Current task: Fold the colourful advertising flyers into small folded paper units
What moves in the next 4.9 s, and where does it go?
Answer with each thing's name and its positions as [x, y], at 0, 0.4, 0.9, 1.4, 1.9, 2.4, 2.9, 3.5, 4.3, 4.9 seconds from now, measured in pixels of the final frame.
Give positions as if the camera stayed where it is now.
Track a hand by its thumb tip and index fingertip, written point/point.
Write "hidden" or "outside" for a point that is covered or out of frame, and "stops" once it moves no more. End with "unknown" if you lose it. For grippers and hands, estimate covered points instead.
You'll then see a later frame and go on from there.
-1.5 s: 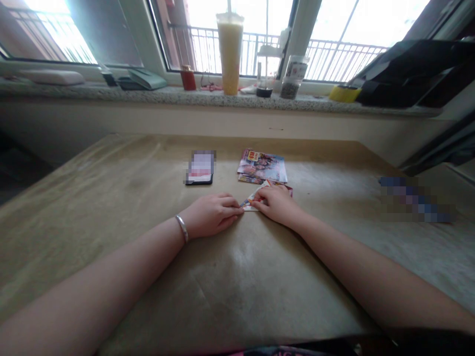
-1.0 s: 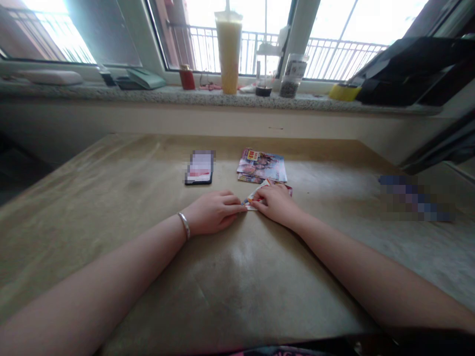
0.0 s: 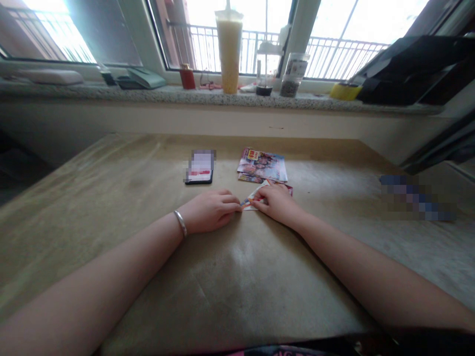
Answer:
left hand: [234, 212]/[243, 213] [232, 212]/[240, 214] [222, 215]/[237, 217] [229, 210]/[238, 212] [233, 215]/[246, 210] [231, 215]/[245, 210] [230, 214]/[243, 210] [227, 212]/[239, 212] stops
right hand: [252, 203]/[256, 204] [252, 203]/[256, 204] [252, 203]/[256, 204] [251, 201]/[255, 204] [252, 203]/[250, 204] [252, 210]/[245, 211] [259, 211]/[251, 212] [267, 209]/[258, 212] [253, 209]/[241, 210] [258, 210]/[248, 210]

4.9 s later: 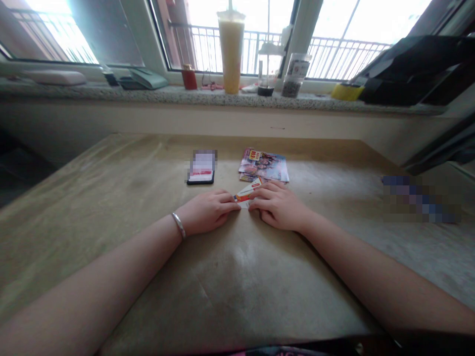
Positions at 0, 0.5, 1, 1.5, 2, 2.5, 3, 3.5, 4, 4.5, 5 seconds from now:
colourful folded advertising flyer: [250, 193] [251, 194] [253, 195] [253, 195] [254, 196] [255, 195] [256, 195] [255, 195] [250, 201] stops
left hand: [230, 212]/[241, 210] [235, 212]/[245, 209] [229, 211]/[242, 209] [223, 207]/[234, 210] [218, 205]/[229, 210] [212, 205]/[225, 211] [211, 205]/[222, 211] [218, 207]/[232, 206] [229, 210]/[240, 210] [228, 210]/[243, 209] [229, 224]/[241, 217]
right hand: [260, 211]/[250, 211] [265, 211]/[255, 211] [270, 210]/[259, 211] [274, 210]/[265, 213] [282, 208]/[271, 214] [287, 207]/[275, 215] [289, 208]/[281, 218] [270, 208]/[270, 197] [267, 203]/[259, 193] [268, 203]/[264, 200] [270, 199]/[266, 202]

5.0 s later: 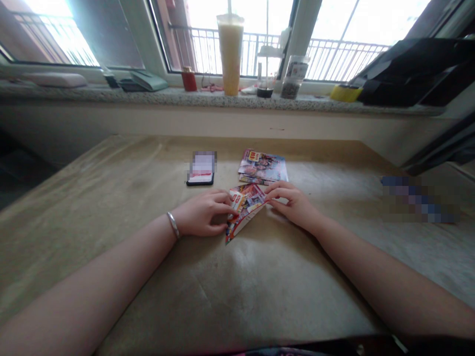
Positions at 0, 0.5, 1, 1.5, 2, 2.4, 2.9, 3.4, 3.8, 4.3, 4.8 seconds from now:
left hand: [228, 225]/[240, 218] [234, 224]/[244, 214] [242, 223]/[250, 211] [246, 222]/[244, 194] [244, 221]/[241, 187] [239, 216]/[240, 186] [232, 216]/[243, 192] [232, 207]/[241, 185] [235, 202]/[238, 197] [222, 212]/[226, 209] [213, 215]/[215, 213]
right hand: [269, 201]/[265, 203] [275, 199]/[270, 205] [273, 205]/[268, 210] [260, 216]/[252, 206] [258, 220]/[246, 205] [255, 218]/[247, 200] [250, 220]/[241, 206] [249, 222]/[242, 204] [249, 222]/[241, 202] [258, 220]/[252, 204] [273, 215]/[262, 203]

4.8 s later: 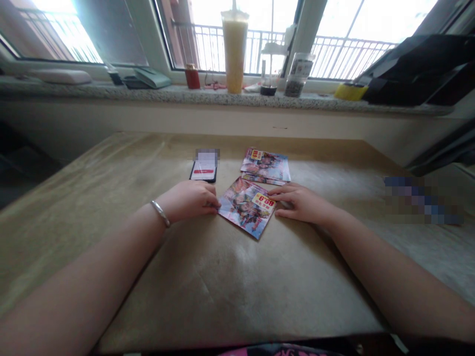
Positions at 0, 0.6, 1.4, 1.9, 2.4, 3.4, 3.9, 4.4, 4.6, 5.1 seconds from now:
colourful folded advertising flyer: [246, 207] [247, 205] [247, 192] [246, 194] [247, 193] [242, 203] [243, 201] stops
left hand: [217, 211]/[218, 210] [216, 209]/[223, 207] [221, 202]/[214, 204] [223, 202]/[217, 199] [221, 204]/[220, 203] [216, 198]/[217, 201] [216, 191]/[217, 196] [223, 211]/[237, 207] [225, 212]/[240, 209] [234, 222]/[246, 212]
right hand: [275, 213]/[265, 201] [276, 203]/[269, 199] [273, 198]/[274, 201] [269, 201]/[269, 198] [274, 201]/[274, 201] [274, 205]/[271, 209] [276, 205]/[271, 210] [270, 210]/[267, 210] [267, 211]/[264, 210] [266, 210]/[260, 211]

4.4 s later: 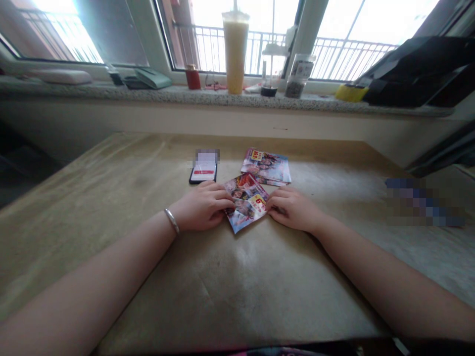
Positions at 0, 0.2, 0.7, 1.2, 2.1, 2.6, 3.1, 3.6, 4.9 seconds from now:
left hand: [224, 213]/[237, 209] [225, 214]/[241, 210] [235, 224]/[247, 214] [241, 223]/[244, 215] [237, 206]/[227, 212] [234, 207]/[226, 209] [235, 202]/[227, 204] [235, 216]/[242, 207] [239, 212]/[240, 206]
right hand: [271, 212]/[267, 212] [268, 213]/[264, 212] [267, 212]/[261, 213] [269, 210]/[264, 211] [266, 212]/[263, 216] [262, 212]/[252, 212] stops

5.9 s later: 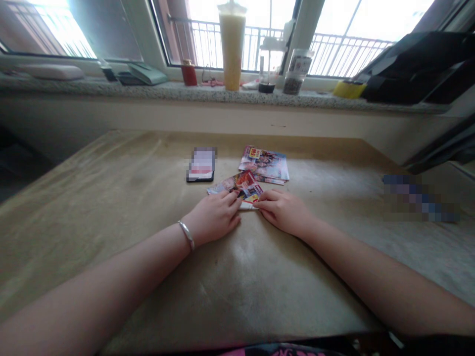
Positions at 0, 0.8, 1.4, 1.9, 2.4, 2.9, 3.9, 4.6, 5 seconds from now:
left hand: [241, 218]/[244, 202] [246, 222]/[250, 204] [246, 222]/[253, 206] stops
right hand: [261, 210]/[253, 208] [264, 208]/[260, 209] [264, 208]/[260, 209] [267, 209]/[257, 210] [269, 211]/[260, 212] [276, 213]/[266, 211] [287, 208]/[277, 214] [290, 205]/[281, 212] [284, 208]/[275, 213]

